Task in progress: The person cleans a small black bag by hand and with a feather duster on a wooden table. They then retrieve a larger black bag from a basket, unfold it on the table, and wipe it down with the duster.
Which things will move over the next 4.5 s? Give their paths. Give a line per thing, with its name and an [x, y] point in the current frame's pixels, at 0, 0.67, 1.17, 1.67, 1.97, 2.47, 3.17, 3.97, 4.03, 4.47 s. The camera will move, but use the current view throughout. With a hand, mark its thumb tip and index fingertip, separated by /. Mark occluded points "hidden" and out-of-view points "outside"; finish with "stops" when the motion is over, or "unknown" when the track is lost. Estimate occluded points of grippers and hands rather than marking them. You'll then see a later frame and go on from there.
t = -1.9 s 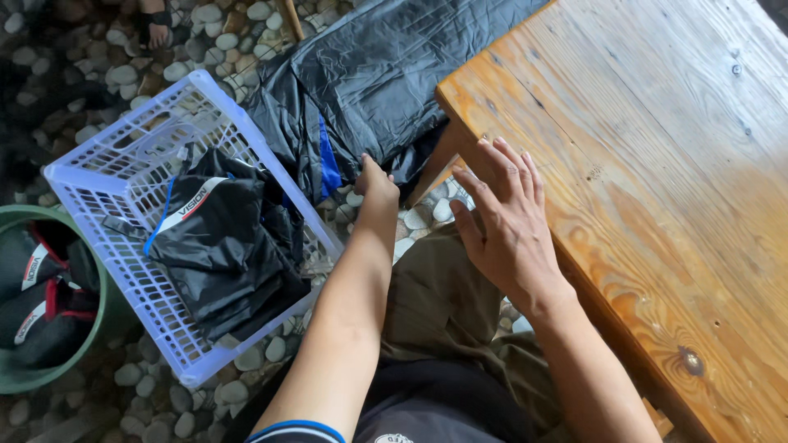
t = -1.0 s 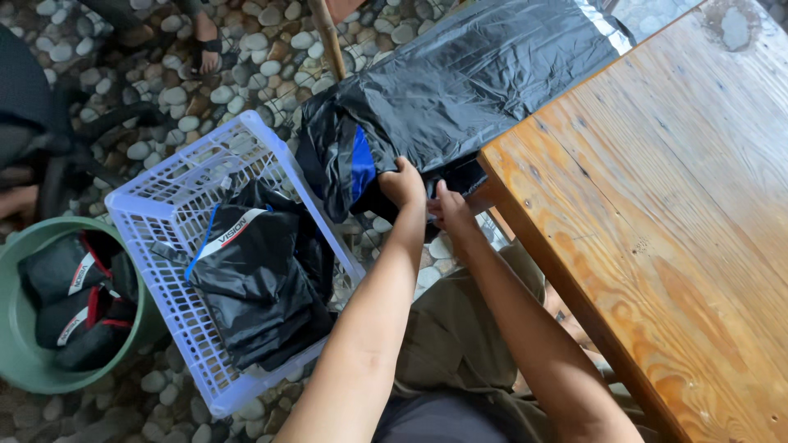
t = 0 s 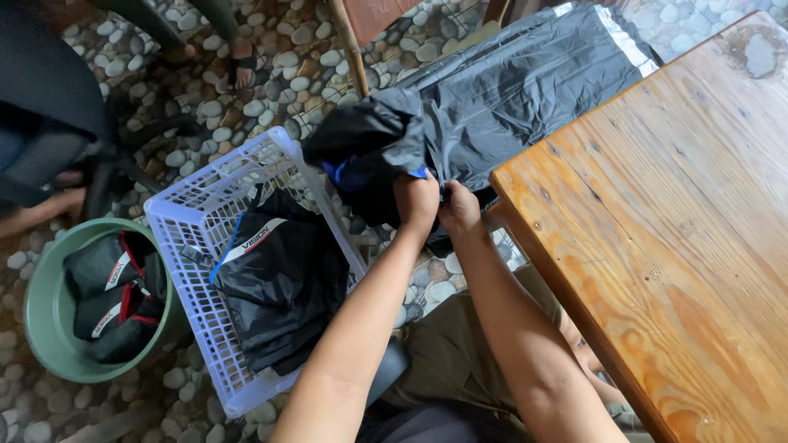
black raincoat with blue panels and silver stripe: [474, 111] [345, 168] [284, 205] [463, 233] outside outside outside outside stops
left hand: [418, 166]/[419, 166] [236, 210]/[231, 199] [140, 239]/[141, 215] unknown
right hand: [442, 179]/[445, 183] [455, 176]/[450, 185] [435, 165]/[433, 166] [765, 329]/outside outside outside outside outside outside outside

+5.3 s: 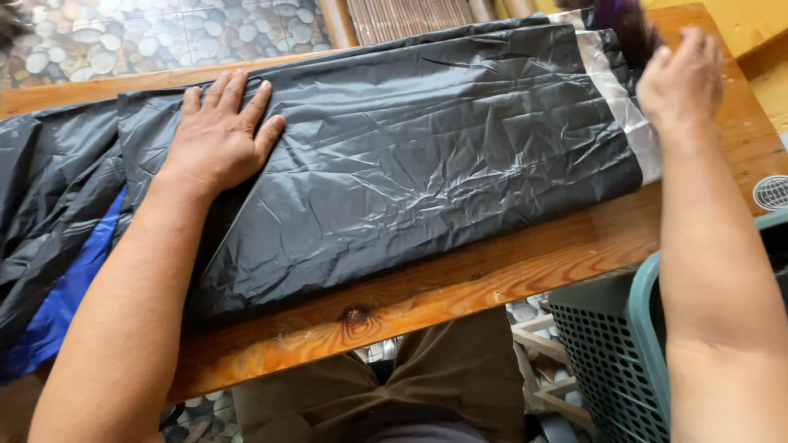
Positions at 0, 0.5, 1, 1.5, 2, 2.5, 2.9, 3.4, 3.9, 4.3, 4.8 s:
black raincoat with blue panels and silver stripe: [345, 172] [347, 177] [311, 189] [312, 189] [294, 185] [283, 197] [289, 190] [319, 180] [305, 184] [313, 176] [310, 173]
feather duster with green dotted handle: [630, 31] [656, 78] [706, 75] [528, 173] [526, 182] [126, 322] [76, 338] [520, 195] [374, 214] [481, 170] [172, 271]
left hand: [283, 122]/[268, 85] [282, 118]/[268, 82] [283, 118]/[269, 82] [281, 116]/[271, 82] [157, 160]/[104, 106] outside outside outside [220, 327]/[197, 269] [198, 328]/[148, 282] [41, 343]/outside
right hand: [660, 54]/[675, 45] [683, 177]/[679, 167] [728, 142]/[691, 158] [569, 304]/[587, 266] [544, 299]/[554, 268] outside/[264, 356] outside/[213, 375] [509, 308]/[526, 252] [472, 333]/[464, 274] [471, 307]/[485, 252] [263, 394]/[260, 319]

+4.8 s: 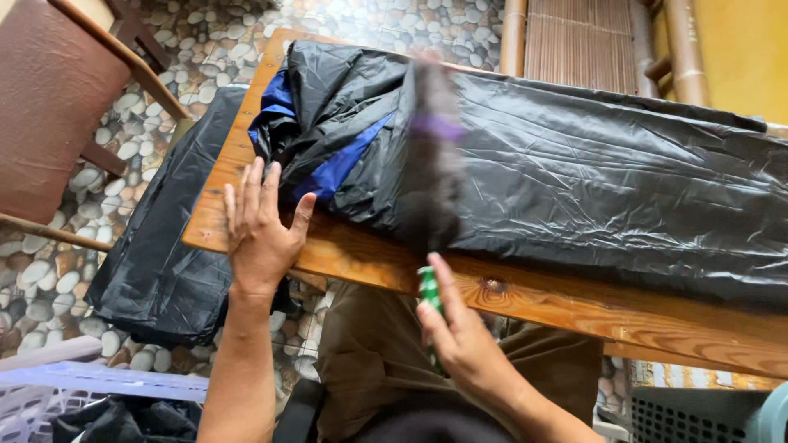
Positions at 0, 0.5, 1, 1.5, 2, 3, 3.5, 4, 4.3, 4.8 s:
black raincoat with blue panels and silver stripe: [505, 166] [505, 166] [505, 166] [505, 166] [505, 166] [481, 158] [502, 164] [528, 213] [514, 230] [498, 243]
feather duster with green dotted handle: [431, 185] [346, 196] outside outside outside stops
left hand: [311, 198]/[274, 164] [309, 204]/[281, 170] [315, 200]/[282, 172] [378, 202]/[358, 167] [393, 194]/[374, 166] [374, 177]/[346, 137] [401, 120]/[379, 47] [357, 244]/[413, 238] [368, 333]/[406, 315] [310, 370]/[376, 324]
right hand: [433, 304]/[442, 253] [409, 330]/[408, 274] outside outside outside [571, 108]/[570, 90] [668, 118]/[683, 108] [701, 410]/[670, 378] outside/[626, 403] outside/[624, 435]

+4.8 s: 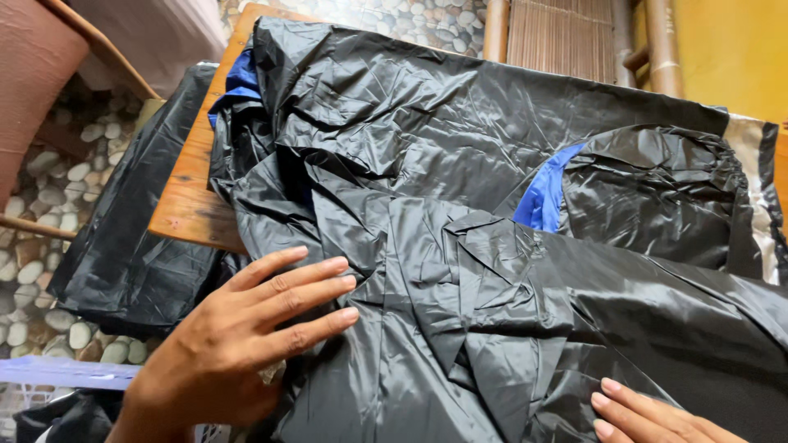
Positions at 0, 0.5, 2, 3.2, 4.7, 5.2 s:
black raincoat with blue panels and silver stripe: [480, 234] [490, 240] [512, 243] [495, 179] [471, 144] [471, 148]
left hand: [285, 363]/[354, 317] [451, 275]/[459, 240] [661, 220]/[678, 215] [348, 73]/[389, 119] [266, 141]/[237, 143] [253, 128]/[228, 107]
right hand: outside/[594, 420] outside/[587, 422] [610, 437]/[595, 410] [697, 152]/[685, 146] [670, 122]/[696, 106] [671, 127]/[684, 110]

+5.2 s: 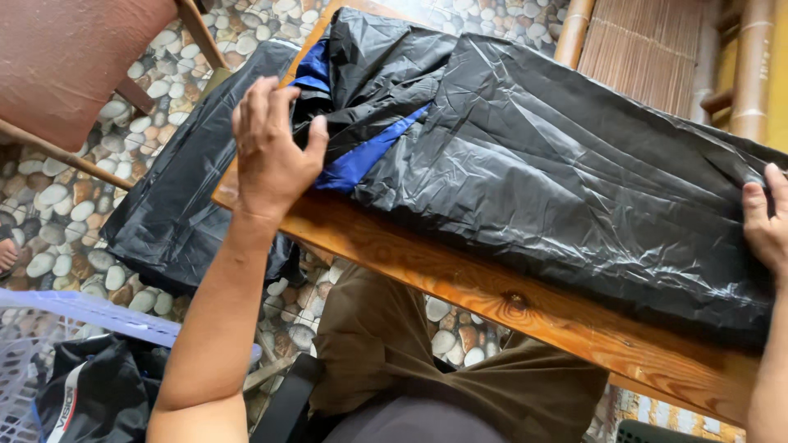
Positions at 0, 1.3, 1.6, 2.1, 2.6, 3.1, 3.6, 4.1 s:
black raincoat with blue panels and silver stripe: [529, 172] [541, 210] [539, 217] [535, 216] [521, 214] [532, 219] [542, 223] [545, 222]
left hand: [326, 122]/[306, 99] [503, 111]/[498, 80] [512, 105]/[499, 86] [560, 115]/[548, 106] [650, 171]/[642, 131] [640, 176]/[636, 136] [640, 174]/[634, 136] [586, 150]/[578, 110]
right hand: [751, 185]/[768, 168] [776, 206]/[774, 208] [775, 227]/[771, 226] [770, 215]/[775, 215] [746, 208]/[767, 197] [734, 187]/[754, 171] [691, 171]/[706, 165] [689, 173]/[708, 158]

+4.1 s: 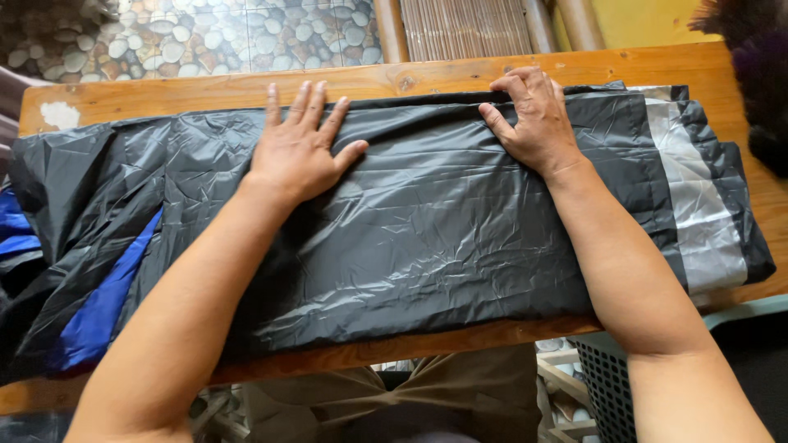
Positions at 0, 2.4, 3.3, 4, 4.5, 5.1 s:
black raincoat with blue panels and silver stripe: [376, 228] [318, 233] [319, 234] [330, 240] [342, 236] [367, 225]
left hand: [366, 144]/[347, 98] [216, 171]/[190, 122] [212, 156]/[167, 109] [260, 270]/[223, 217] [265, 275]/[231, 221] [264, 272]/[232, 218]
right hand: [483, 111]/[493, 87] [476, 61]/[477, 60] [232, 228]/[237, 174] [235, 220]/[244, 167] [392, 280]/[392, 227] [583, 211]/[605, 171]

